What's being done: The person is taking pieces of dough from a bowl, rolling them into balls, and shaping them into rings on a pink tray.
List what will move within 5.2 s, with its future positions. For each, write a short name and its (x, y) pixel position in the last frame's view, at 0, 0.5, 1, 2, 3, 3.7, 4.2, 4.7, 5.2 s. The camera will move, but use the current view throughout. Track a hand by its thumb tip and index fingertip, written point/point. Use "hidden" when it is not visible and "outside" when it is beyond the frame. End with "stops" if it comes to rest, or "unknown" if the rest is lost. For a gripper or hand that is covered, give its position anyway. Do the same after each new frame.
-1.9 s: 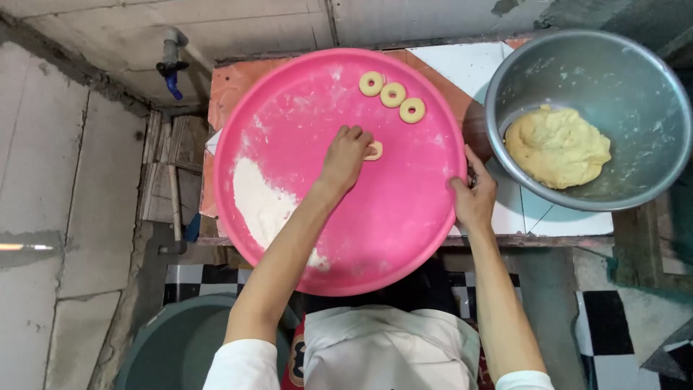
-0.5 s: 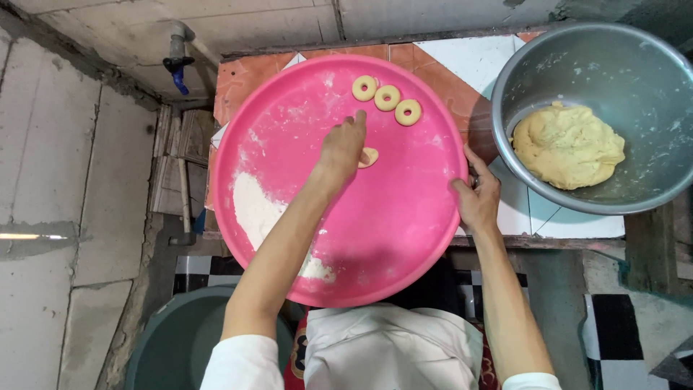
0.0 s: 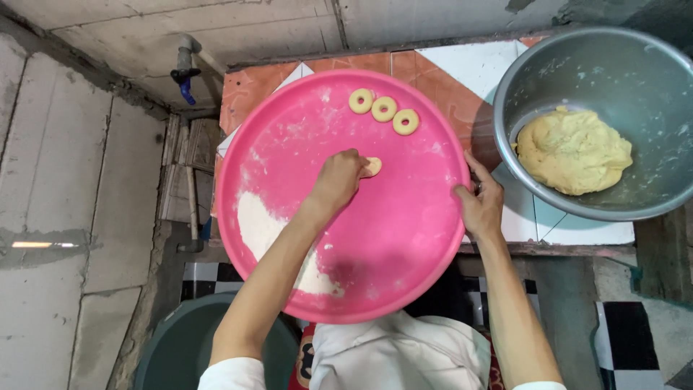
small piece of yellow dough: (370, 167) (371, 162) (371, 163) (367, 172) (365, 174) (371, 175) (349, 170) (358, 159) (359, 162)
round pink tray: (343, 195) (339, 192) (334, 198) (336, 195) (336, 196) (335, 199) (336, 201) (339, 180) (337, 190)
left hand: (365, 171)/(363, 170) (364, 174)/(365, 161) (363, 162)/(364, 160) (365, 184)/(364, 175) (363, 179)/(355, 158) (372, 178)/(369, 157) (341, 181)/(341, 178) (360, 162)/(352, 156) (361, 167)/(351, 140)

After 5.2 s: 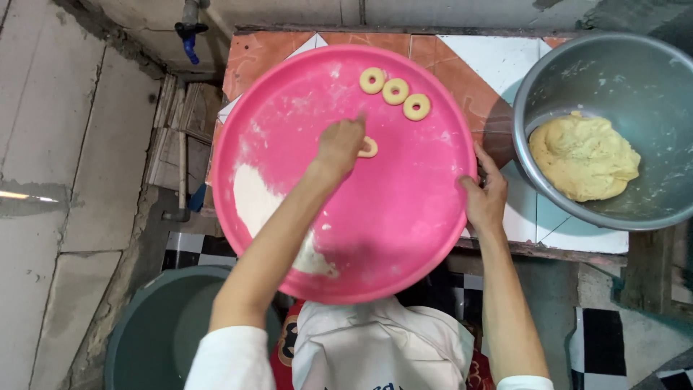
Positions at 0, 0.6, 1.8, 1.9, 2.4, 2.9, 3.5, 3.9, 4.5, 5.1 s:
small piece of yellow dough: (367, 147) (375, 158) (370, 157) (369, 161) (372, 157) (379, 155) (373, 162) (378, 161) stops
round pink tray: (344, 173) (344, 173) (340, 185) (340, 186) (342, 180) (342, 176) (334, 194) (336, 190) (340, 174) (343, 172)
left hand: (368, 153)/(361, 123) (370, 170)/(364, 160) (361, 166)/(362, 157) (356, 172)/(356, 168) (369, 162)/(365, 156) (376, 162)/(373, 143) (373, 164)/(363, 138) (377, 171)/(373, 163) (372, 164)/(373, 154) (385, 158)/(381, 157)
right hand: (461, 179)/(473, 141) (461, 182)/(473, 143) (459, 184)/(467, 145) (460, 183)/(467, 145) (459, 184)/(470, 146) (461, 183)/(471, 147) (452, 187)/(458, 149) (453, 184)/(461, 147) (461, 184)/(471, 147) (461, 182)/(472, 145)

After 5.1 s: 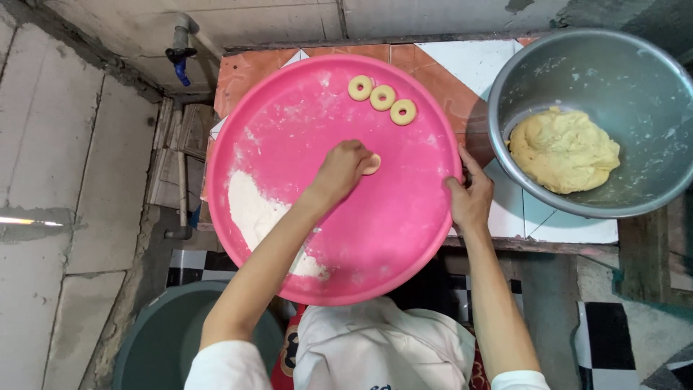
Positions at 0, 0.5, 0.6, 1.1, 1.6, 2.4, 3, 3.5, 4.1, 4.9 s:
small piece of yellow dough: (370, 164) (381, 169) (382, 168) (338, 183) hidden hidden hidden hidden hidden hidden
round pink tray: (335, 179) (333, 181) (333, 182) (334, 181) (333, 184) (333, 184) (333, 184) (361, 204) (350, 202) (365, 195)
left hand: (373, 163)/(370, 162) (381, 167)/(374, 141) (383, 166)/(372, 152) (338, 162)/(345, 163) (330, 187)/(352, 186) (310, 133)/(303, 120) (310, 138)/(303, 126) (245, 183)/(246, 183) (232, 179)/(238, 190) (260, 155)/(249, 160)
right hand: (446, 181)/(455, 146) (446, 181)/(454, 146) (447, 183)/(456, 147) (444, 184)/(447, 155) (360, 182)/(368, 151) (323, 148)/(332, 120) (352, 186)/(335, 155) (397, 203)/(374, 189) (388, 226)/(374, 205) (334, 190)/(335, 153)

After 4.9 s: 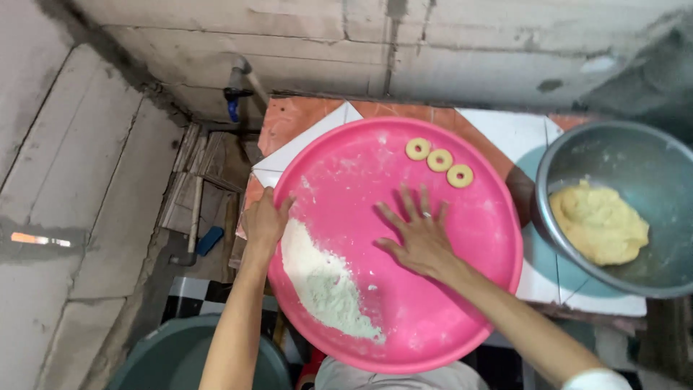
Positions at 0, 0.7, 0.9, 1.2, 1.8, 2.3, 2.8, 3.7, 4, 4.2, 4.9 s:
round pink tray: (394, 244) (391, 237) (390, 238) (392, 236) (393, 236) (390, 231) (394, 232) stops
left hand: (293, 196)/(278, 199) (287, 194)/(271, 198) (289, 193)/(272, 193) (289, 192)/(273, 195) (289, 194)/(274, 184) stops
right hand: (373, 241)/(374, 204) (388, 211)/(397, 177) (340, 256)/(335, 216) (379, 234)/(383, 194) (345, 255)/(345, 220) (340, 250)/(340, 213) (330, 245)/(328, 207) (350, 256)/(350, 218) (370, 198)/(376, 165) (352, 258)/(352, 218) (340, 209)/(344, 173)

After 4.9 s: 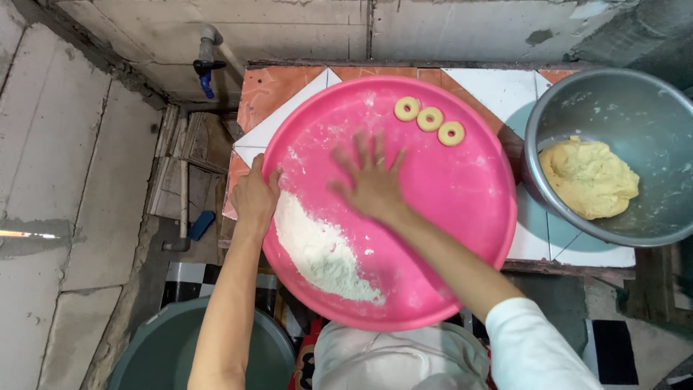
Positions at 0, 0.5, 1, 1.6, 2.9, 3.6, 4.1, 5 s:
left hand: (278, 170)/(263, 157) (279, 170)/(264, 156) (279, 169)/(264, 157) (280, 169)/(264, 157) (284, 167)/(268, 155) (288, 165)/(273, 152) (288, 167)/(272, 155) (459, 228)/(431, 181)
right hand: (329, 182)/(332, 146) (326, 195)/(326, 160) (326, 221)/(325, 183) (343, 180)/(343, 154) (384, 194)/(388, 161) (328, 227)/(321, 194) (535, 214)/(520, 233) (498, 214)/(496, 207)

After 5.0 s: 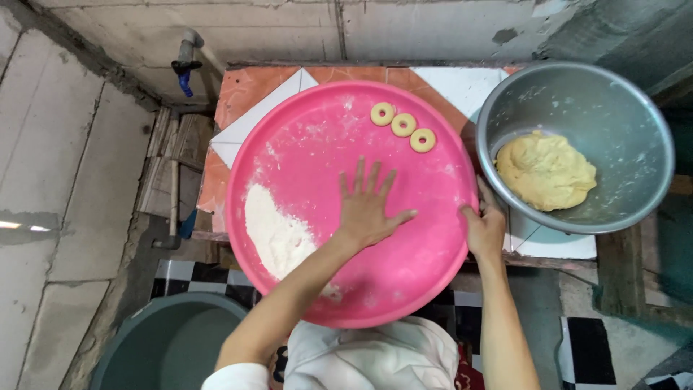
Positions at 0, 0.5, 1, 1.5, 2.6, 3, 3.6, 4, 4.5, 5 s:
left hand: (417, 216)/(394, 172) (416, 224)/(398, 174) (413, 207)/(393, 166) (415, 216)/(396, 172) (417, 209)/(398, 153) (418, 235)/(404, 174) (418, 226)/(402, 168) (369, 205)/(349, 166) (376, 189)/(343, 146) (368, 193)/(341, 152)
right hand: (454, 203)/(455, 197) (461, 210)/(474, 177) (454, 211)/(456, 194) (454, 212)/(457, 195) (456, 208)/(467, 177) (451, 207)/(451, 184) (456, 210)/(466, 178) (454, 207)/(465, 175) (455, 205)/(467, 171) (455, 210)/(468, 177)

